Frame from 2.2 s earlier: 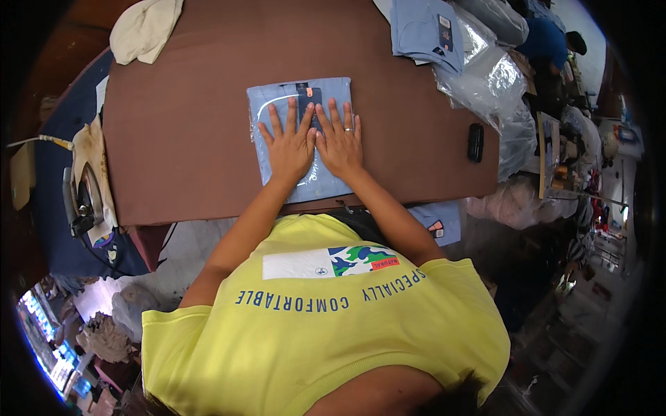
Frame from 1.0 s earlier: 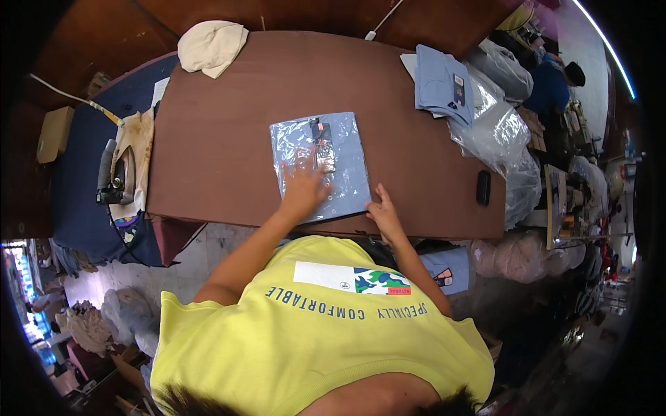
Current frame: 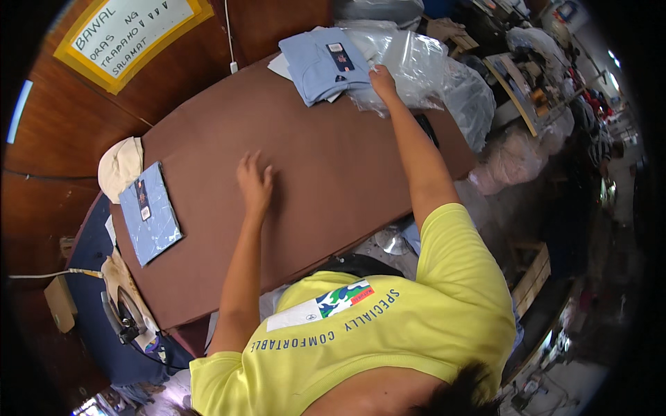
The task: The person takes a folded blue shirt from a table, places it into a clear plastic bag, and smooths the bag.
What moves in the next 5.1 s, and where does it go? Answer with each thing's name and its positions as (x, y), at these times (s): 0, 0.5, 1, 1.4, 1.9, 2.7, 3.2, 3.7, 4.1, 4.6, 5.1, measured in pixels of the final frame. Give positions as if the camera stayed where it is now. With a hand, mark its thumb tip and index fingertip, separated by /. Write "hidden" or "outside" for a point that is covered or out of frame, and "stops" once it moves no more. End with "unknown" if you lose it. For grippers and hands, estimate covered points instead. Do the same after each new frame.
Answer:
folded blue shirt: (326, 64) (326, 64) (299, 110) (283, 198) stops
white paper sheet: (279, 66) (278, 68) (282, 100) (286, 133) (278, 120) (292, 56) stops
clear plastic bag: hidden hidden hidden hidden hidden (391, 78) (387, 78) (379, 95) (362, 100) (357, 104) (355, 105)
bunch of clear plastic bags: (404, 68) (404, 68) (404, 68) (404, 68) (404, 68) (404, 68) (404, 68) (400, 75) (395, 74) stops
left hand: (267, 168)/(255, 152) (309, 92)/(298, 97) (272, 151)/(267, 150) (271, 256)/(267, 254) (273, 258)/(268, 256) (273, 260)/(267, 257) (260, 221)/(247, 210) (338, 126)/(342, 104) (348, 128)/(350, 122) (337, 122)/(337, 123) (323, 97)/(322, 96)
right hand: (366, 71)/(373, 69) (355, 76)/(360, 80) (336, 122)/(337, 122) (332, 174)/(336, 177) (311, 98)/(314, 97) (360, 87)/(361, 86) (351, 81)/(353, 80) (353, 115)/(351, 99) (393, 101)/(397, 78) (357, 107)/(361, 78) (360, 91)/(362, 73)

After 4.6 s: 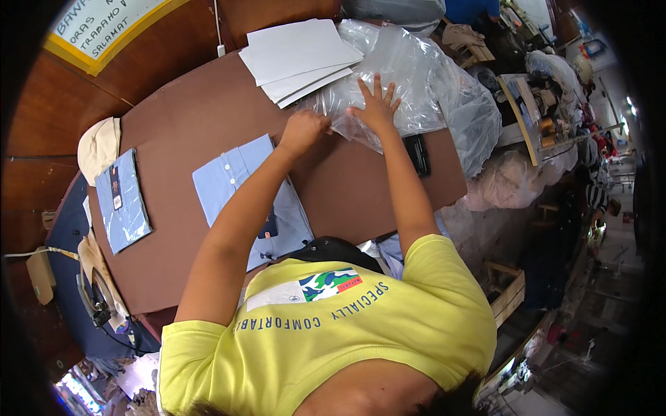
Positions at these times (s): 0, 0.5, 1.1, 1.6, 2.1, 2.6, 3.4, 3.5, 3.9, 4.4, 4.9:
clear plastic bag: (349, 109) (343, 115) (317, 121) (298, 107) (255, 102) (261, 124) (220, 122) (210, 123) (159, 147) (182, 147) (173, 172)
bunch of clear plastic bags: (393, 78) (397, 78) (387, 81) (378, 80) (362, 97) (381, 101) (359, 101) (348, 108) (325, 124) (309, 129) (283, 168)
left hand: (323, 126)/(323, 127) (308, 102)/(306, 100) (313, 153)/(317, 144) (295, 127)/(294, 120) (218, 122)/(215, 117) (210, 140)/(210, 136) (142, 129)/(144, 125) (134, 134)/(137, 129) (79, 197)/(82, 192) (159, 161)/(150, 150) (267, 180)/(259, 155)
right hand: (349, 110)/(360, 78) (357, 92)/(363, 72) (307, 87)/(287, 76) (304, 60)/(291, 52) (312, 48)/(300, 43) (327, 92)/(333, 71) (346, 79)/(342, 68) (346, 79)/(343, 68) (352, 77)/(350, 66) (348, 78)/(345, 65) (224, 164)/(218, 155)

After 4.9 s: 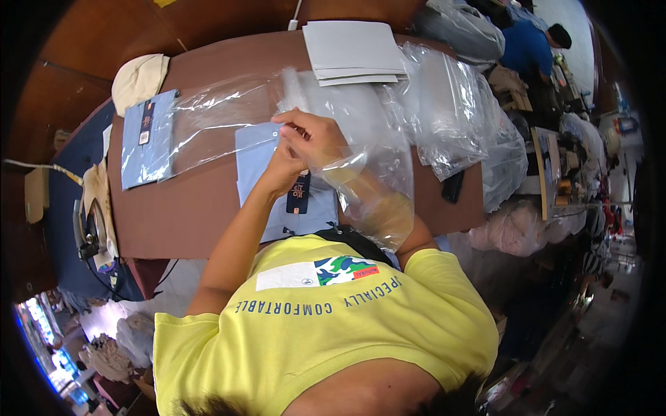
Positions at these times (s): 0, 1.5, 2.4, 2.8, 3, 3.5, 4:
folded blue shirt: (287, 187) (287, 187) (287, 187) (287, 187) (287, 187) (287, 175) (258, 192)
clear plastic bag: (224, 120) (199, 180) (203, 180) (198, 166) (193, 163) (206, 172) (184, 185)
bunch of clear plastic bags: (356, 146) (215, 60) (318, 50) (322, 55) (332, 117) stops
left hand: (318, 156)/(314, 132) (179, 224)/(178, 224) (178, 224)/(178, 226) (179, 208)/(161, 206) (180, 203)/(154, 199) (256, 208)/(246, 203) (231, 218)/(225, 214)
right hand: (286, 127)/(281, 117) outside (373, 69)/(382, 46) (366, 77)/(380, 63) (370, 60)/(372, 64) (330, 180)/(341, 171) (300, 192)/(310, 180)

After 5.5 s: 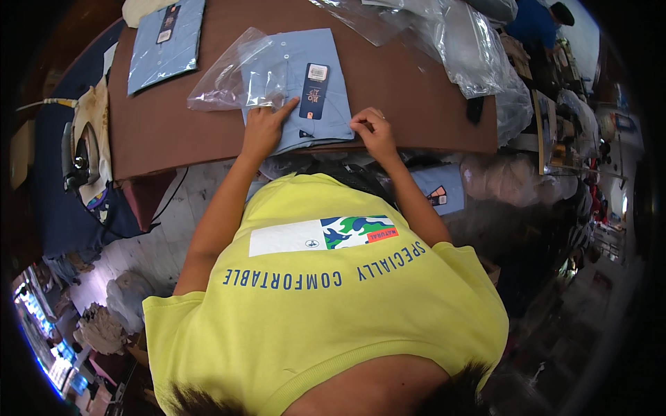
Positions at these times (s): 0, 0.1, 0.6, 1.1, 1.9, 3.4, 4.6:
clear plastic bag: (237, 78) (236, 77) (236, 78) (236, 80) (286, 101) (190, 113) (178, 106)
left hand: (275, 117)/(297, 97) (275, 118)/(298, 98) (275, 117)/(296, 99) (274, 117)/(297, 98) (285, 145)/(292, 133) (92, 78)/(89, 83) (261, 86)/(265, 80)
right hand: (352, 126)/(354, 125) (366, 139)/(367, 138) (331, 128)/(332, 123) (382, 165)/(384, 164) (312, 96)/(307, 88) (189, 152)/(185, 117) (292, 59)/(286, 55)

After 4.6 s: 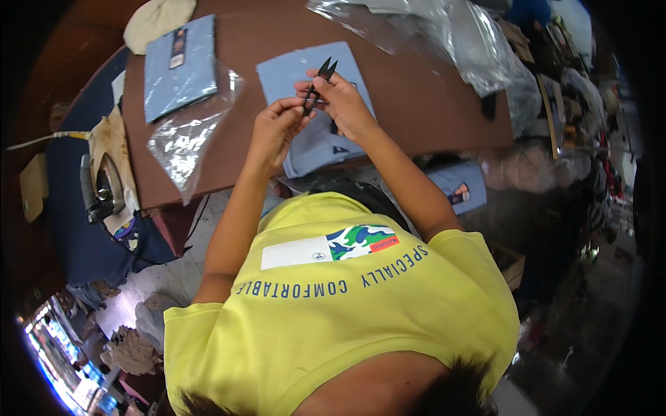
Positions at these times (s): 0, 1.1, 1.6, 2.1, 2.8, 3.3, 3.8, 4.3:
black thread snips: (318, 85) (384, 149) (381, 146) (376, 142) (376, 142) (380, 140) (420, 138) (303, 112)
left hand: (292, 107)/(295, 99) (366, 137)/(365, 132) (368, 146)/(368, 139) (366, 149)/(366, 142) (366, 152)/(368, 147) (368, 153)/(369, 149) (354, 174)/(355, 173) (293, 155)/(297, 136)
right hand: (321, 78)/(312, 73) (384, 156)/(389, 143) (383, 155)/(386, 142) (383, 154)/(382, 143) (382, 152)/(381, 140) (384, 151)/(383, 142) (410, 135)/(420, 126) (308, 121)/(306, 100)

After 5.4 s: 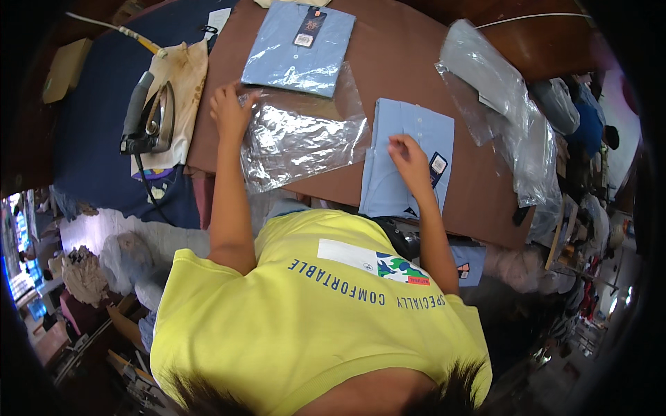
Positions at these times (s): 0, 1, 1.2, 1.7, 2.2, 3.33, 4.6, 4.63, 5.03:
clear plastic bag: (302, 132) (343, 131) (411, 129) (433, 155) (421, 158) (414, 172) (389, 145) (388, 145) (394, 140)
left hand: (251, 92)/(240, 88) (339, 156)/(338, 152) (407, 195)/(413, 188) (411, 140)/(409, 126) (399, 128)/(402, 112) (439, 136)/(429, 138) (382, 121)/(396, 132) (380, 121)/(394, 131) (362, 126)/(364, 131)
right hand: (389, 148)/(390, 137) (376, 161)/(380, 131) (420, 162)/(418, 134) (475, 171)/(474, 161) (481, 173)/(471, 162) (488, 181)/(493, 179) (422, 144)/(413, 138) (422, 143)/(414, 138) (447, 145)/(443, 140)

